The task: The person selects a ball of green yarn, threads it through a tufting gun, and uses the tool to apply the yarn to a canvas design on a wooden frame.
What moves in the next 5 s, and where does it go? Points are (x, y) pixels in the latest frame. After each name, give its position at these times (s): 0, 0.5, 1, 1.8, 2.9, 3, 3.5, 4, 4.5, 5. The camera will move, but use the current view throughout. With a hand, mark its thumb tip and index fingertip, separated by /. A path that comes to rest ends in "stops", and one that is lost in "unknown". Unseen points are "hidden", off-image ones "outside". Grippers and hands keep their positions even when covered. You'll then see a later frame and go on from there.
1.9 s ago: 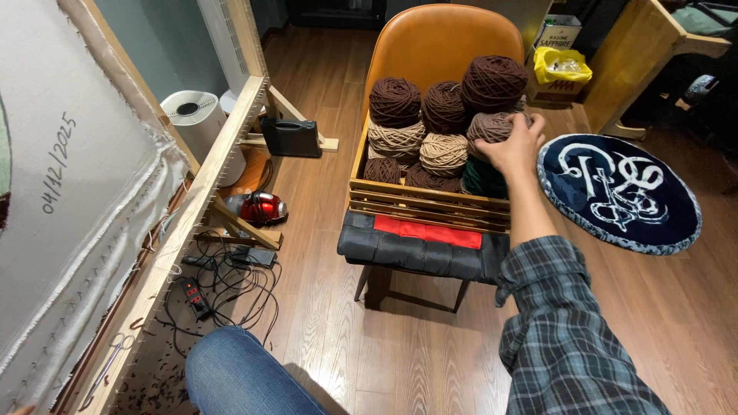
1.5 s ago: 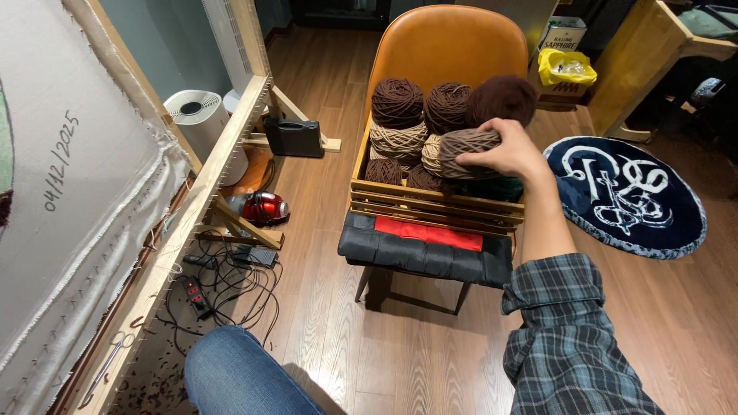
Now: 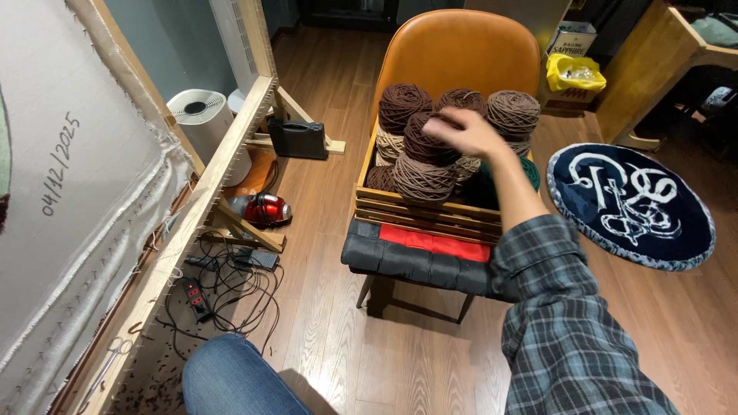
large dark green yarn ball: (511, 180) (502, 179) (482, 157) (56, 388) outside outside outside outside outside outside
right hand: (431, 124)/(445, 108) (493, 197)/(518, 162) (508, 168)/(473, 144) (158, 301)/(136, 325) outside outside outside outside outside outside

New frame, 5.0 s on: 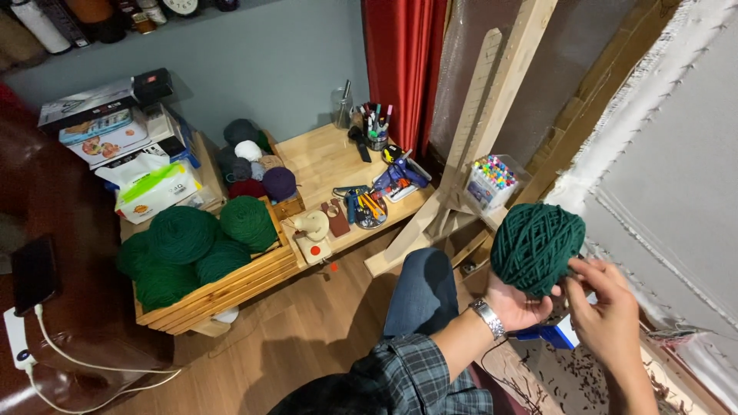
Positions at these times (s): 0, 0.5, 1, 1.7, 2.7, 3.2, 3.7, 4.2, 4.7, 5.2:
large dark green yarn ball: (536, 248) (547, 249) (593, 272) outside hidden hidden hidden hidden hidden hidden
small dark gray yarn ball: (238, 169) (238, 169) (238, 169) (238, 169) (238, 169) (238, 169) (238, 169) (239, 157) (295, 142) (261, 151)
small dark green yarn ball: hidden hidden hidden hidden hidden hidden (239, 181) (239, 181) (234, 154) (227, 121)
left hand: (510, 248)/(558, 267) (538, 246)/(583, 269) (599, 257)/(601, 278) outside (435, 291)/(445, 266) (308, 194)/(308, 203) (211, 167)/(212, 164) (202, 158)/(204, 156) (259, 174)/(244, 176) (238, 142)/(221, 115)
right hand: (572, 279)/(565, 264) (572, 281)/(567, 275) (616, 319)/(629, 293) outside unknown

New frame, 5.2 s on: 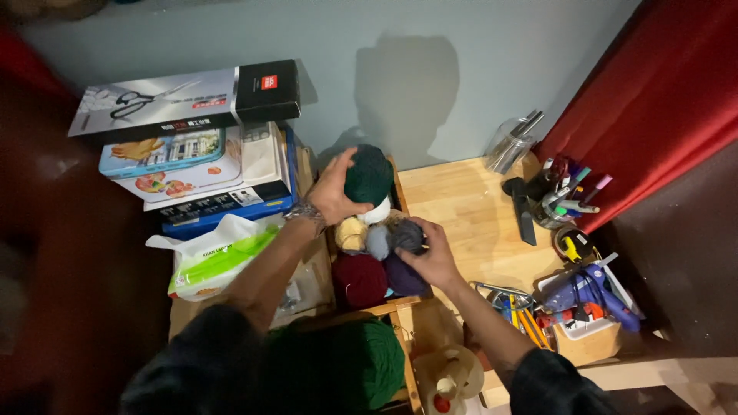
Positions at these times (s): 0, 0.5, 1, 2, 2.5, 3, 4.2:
small dark gray yarn ball: (406, 235) (372, 246) (373, 266) hidden hidden hidden hidden
small dark green yarn ball: (368, 175) (409, 207) (515, 270) hidden hidden hidden hidden
left hand: (373, 211)/(356, 158) (399, 237)/(402, 177) (488, 216)/(530, 272) unknown
right hand: (397, 253)/(411, 219) (359, 256)/(372, 232) (543, 267)/(526, 254) unknown

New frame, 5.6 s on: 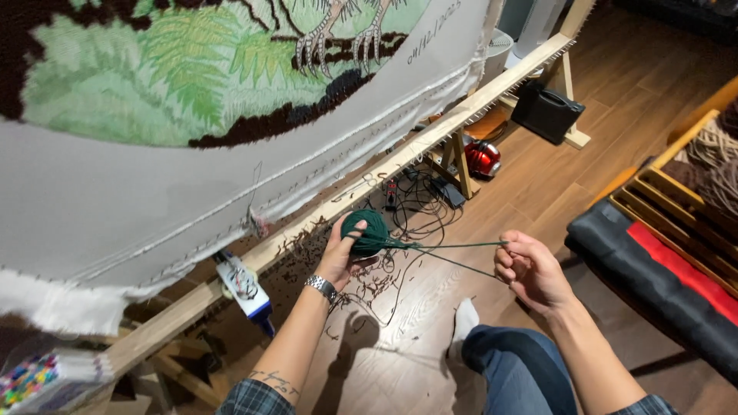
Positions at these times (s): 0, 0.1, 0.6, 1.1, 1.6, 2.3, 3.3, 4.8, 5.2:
small dark green yarn ball: (364, 233) (362, 224) (397, 188) (485, 171) (515, 231) (438, 266) stops
left hand: (367, 222)/(355, 215) (367, 212)/(351, 199) (402, 177)/(388, 152) (282, 180)/(297, 190) (230, 204)/(234, 208) (439, 183)/(441, 195) (261, 127)/(283, 139) (481, 175)/(452, 135) (444, 163)/(455, 175)
right hand: (508, 244)/(501, 241) (508, 236)/(501, 234) (405, 185)/(411, 139) (485, 153)/(494, 154) (507, 208)/(522, 217) (492, 218)/(504, 230) (524, 150)/(534, 163) (486, 38)/(522, 57) (484, 100)/(495, 108)

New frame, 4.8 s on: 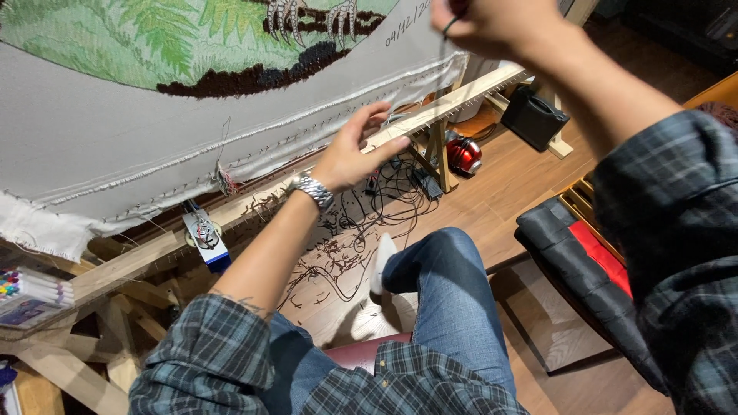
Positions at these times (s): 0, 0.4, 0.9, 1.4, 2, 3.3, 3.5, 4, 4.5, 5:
silver and blue tufting gun: (205, 236) (205, 236) (205, 236) (205, 236) (205, 236) (205, 236) (205, 236) (205, 236) (216, 230) (226, 223)
left hand: (407, 142)/(394, 107) (378, 129)/(390, 143) (256, 173)/(262, 187) (215, 184)/(222, 197) (362, 163)/(365, 168) (340, 211)/(343, 209) (305, 222)/(302, 218) (203, 276)/(206, 277) (173, 326)/(180, 329) (175, 276)/(180, 274)
right hand: (429, 18)/(459, 39) (426, 77)/(436, 86) (528, 74)/(555, 76) (607, 16)/(624, 28) (406, 167)/(400, 134) (345, 218)/(328, 193) (315, 219)/(302, 201) (247, 273)/(260, 262) (199, 268)/(225, 263) (229, 263)/(234, 270)

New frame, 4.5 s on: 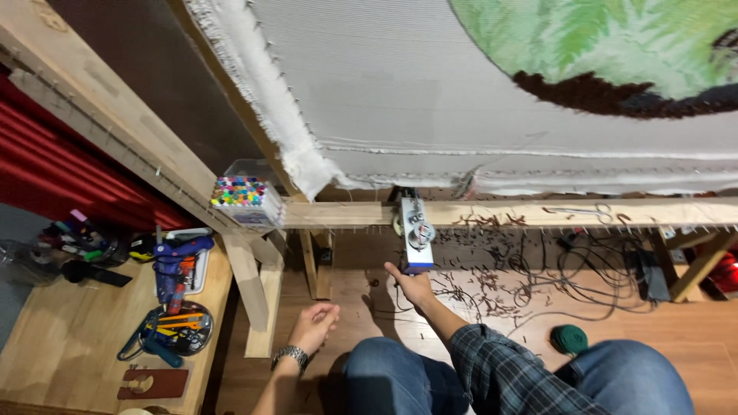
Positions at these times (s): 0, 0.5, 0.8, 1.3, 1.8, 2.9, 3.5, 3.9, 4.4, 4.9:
silver and blue tufting gun: (416, 235) (426, 231) (431, 230) (434, 237) (442, 224) (452, 287) (475, 389) outside (483, 378) (493, 391)
left hand: (338, 309)/(340, 313) (362, 263)/(365, 261) (379, 207)/(382, 199) (395, 188)/(383, 213) (390, 188)/(382, 209) (381, 265)/(362, 266) (390, 363)/(382, 353) (432, 369)/(406, 372) (423, 380)/(405, 380) (414, 397)/(372, 376)
right hand: (384, 266)/(401, 267) (407, 271)/(407, 279) (410, 273)/(410, 268) (415, 279)/(415, 274) (418, 266)/(411, 265) (454, 325)/(458, 329) (524, 414)/(504, 393) outside/(546, 412) (631, 368)/(621, 356) (616, 353)/(594, 312)

